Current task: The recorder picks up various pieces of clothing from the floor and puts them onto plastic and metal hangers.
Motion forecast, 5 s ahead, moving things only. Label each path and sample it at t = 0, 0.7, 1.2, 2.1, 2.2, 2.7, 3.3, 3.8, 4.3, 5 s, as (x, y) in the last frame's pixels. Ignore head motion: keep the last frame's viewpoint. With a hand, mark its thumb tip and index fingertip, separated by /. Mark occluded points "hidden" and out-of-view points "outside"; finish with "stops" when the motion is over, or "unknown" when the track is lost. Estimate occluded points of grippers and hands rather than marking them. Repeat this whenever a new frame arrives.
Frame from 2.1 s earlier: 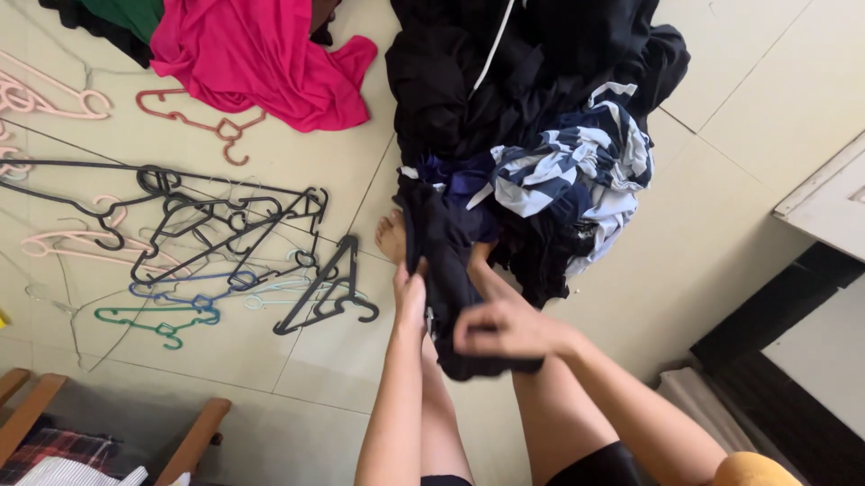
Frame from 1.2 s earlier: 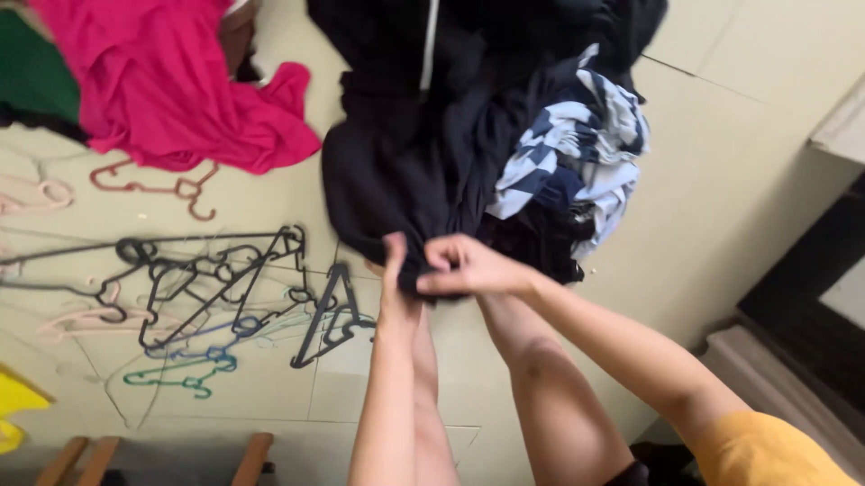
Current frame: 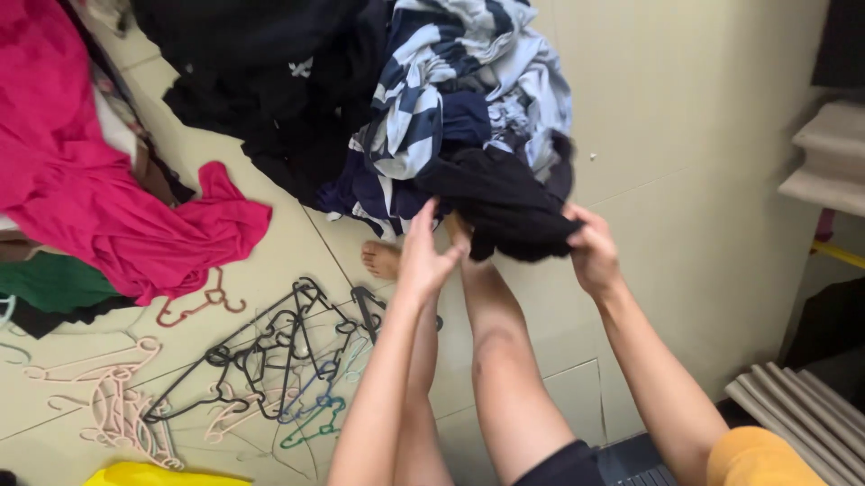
black T-shirt: (507, 203) hidden hidden outside outside outside outside outside outside outside
right hand: (576, 238)/(567, 231) outside/(624, 459) unknown

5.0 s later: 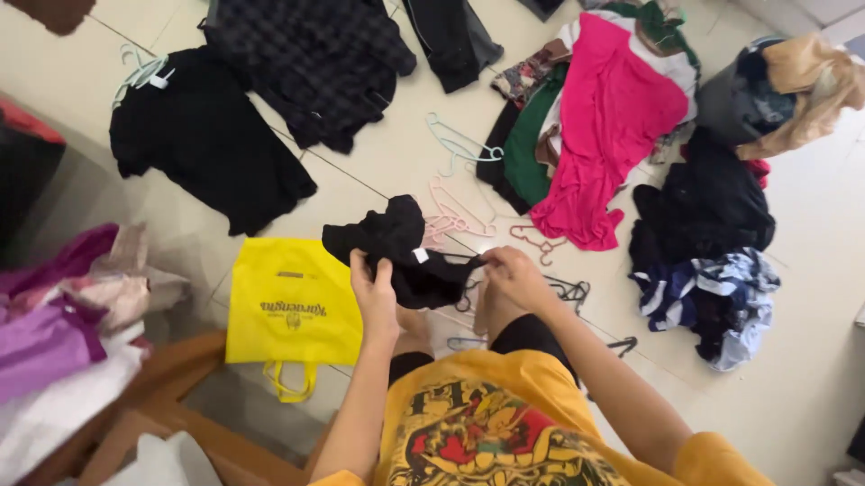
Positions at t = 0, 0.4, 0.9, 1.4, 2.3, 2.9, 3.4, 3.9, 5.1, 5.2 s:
black T-shirt: (403, 257) (358, 207) (386, 189) (390, 176) outside outside (174, 45) (108, 148) (198, 135) (198, 135)
light blue plastic hanger: (462, 144) (462, 144) (462, 144) (466, 135) (482, 13) outside outside outside (137, 63) (137, 63)
left hand: (388, 256)/(381, 245) (381, 190)/(365, 182) (398, 154)/(391, 153) (409, 133)/(398, 123) outside (295, 17)/outside (12, 39)/outside outside (188, 171)/(184, 178) (189, 172)/(184, 180)
right hand: (485, 268)/(482, 258) (475, 193)/(475, 180) (469, 179)/(466, 175) (475, 129)/(480, 123) outside outside outside outside (114, 25)/(111, 18) (116, 43)/(115, 41)

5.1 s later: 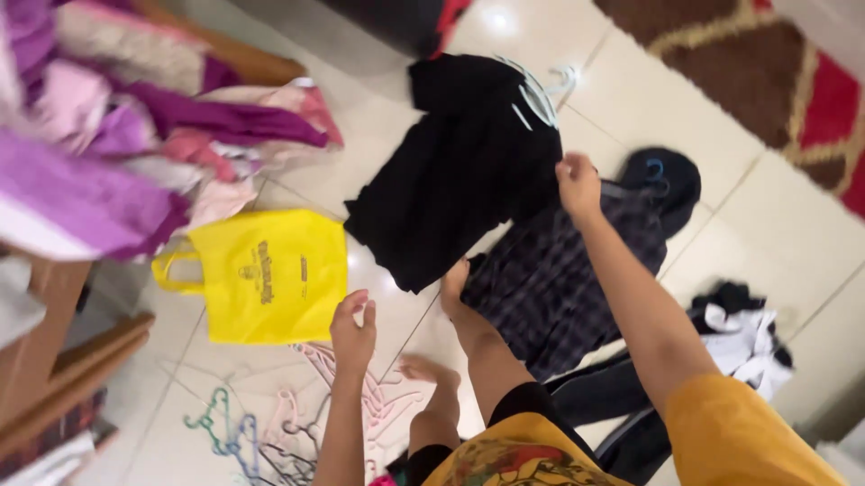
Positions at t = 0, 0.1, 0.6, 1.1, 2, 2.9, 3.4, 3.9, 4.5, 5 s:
left hand: (370, 303)/(363, 292) (364, 322)/(356, 310) outside outside outside outside outside outside outside outside
right hand: (559, 163)/(568, 153) (531, 187)/(535, 179) (311, 441)/(304, 436) outside outside outside outside outside outside outside

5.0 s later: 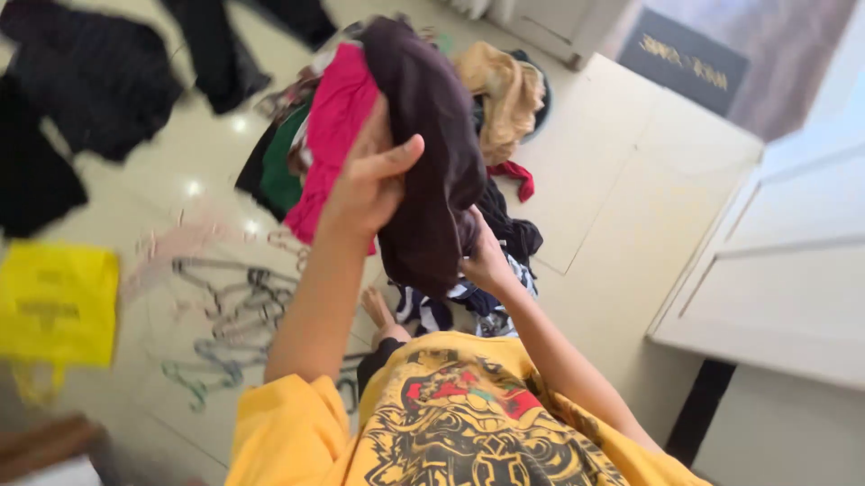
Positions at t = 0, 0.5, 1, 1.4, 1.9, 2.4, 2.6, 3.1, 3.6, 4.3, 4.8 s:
dark purple T-shirt: (430, 155) (364, 340) outside outside outside outside outside outside outside outside outside
grey-blue plastic hanger: hidden hidden hidden hidden hidden hidden hidden (162, 279) (162, 279) (60, 236) outside
pink plastic hanger: hidden hidden hidden hidden hidden (169, 246) (169, 246) (169, 246) (174, 230) (74, 196) (74, 196)
left hand: (413, 136)/(412, 74) (318, 344)/(292, 332) outside outside outside outside outside outside outside outside outside
right hand: (446, 260)/(466, 205) (375, 307)/(361, 297) (243, 415)/(204, 421) (167, 381)/(147, 369) outside outside outside (80, 267)/(84, 266) (142, 251)/(141, 249) (59, 225)/(64, 223) outside

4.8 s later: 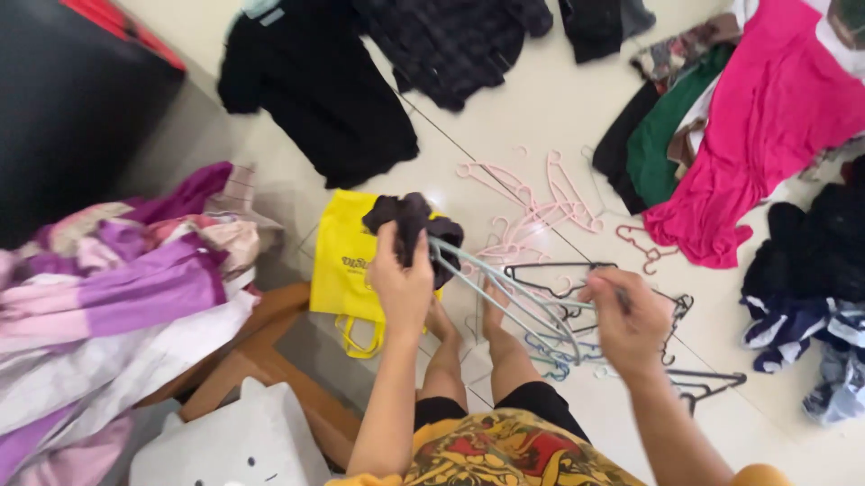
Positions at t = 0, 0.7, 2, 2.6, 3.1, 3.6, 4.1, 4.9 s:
dark purple T-shirt: (412, 232) (485, 201) (437, 249) (253, 209) (233, 74) (350, 92) stops
grey-blue plastic hanger: (511, 297) (569, 315) (582, 158) (306, 116) (218, 1) outside outside hidden
left hand: (421, 235)/(408, 226) (506, 213)/(447, 158) (222, 249)/(204, 229) (198, 255)/(188, 245) (176, 172)/(170, 174) (199, 86)/(191, 84) (226, 42)/(229, 39) (513, 156)/(522, 155)
right hand: (595, 280)/(593, 279) (731, 345)/(745, 268) (529, 177)/(538, 191) (324, 99)/(338, 103) outside outside outside (550, 364)/(559, 356)

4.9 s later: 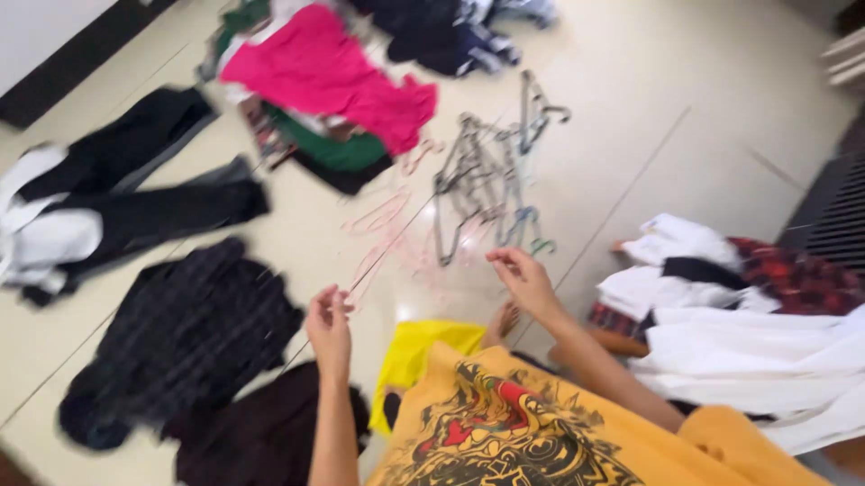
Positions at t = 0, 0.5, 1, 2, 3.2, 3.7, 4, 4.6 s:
left hand: (340, 298)/(340, 290) (541, 123)/(539, 118) outside/(559, 1) outside (447, 2)/(447, 15) outside outside outside
right hand: (494, 265)/(488, 258) (716, 131)/(709, 125) outside outside outside outside outside outside

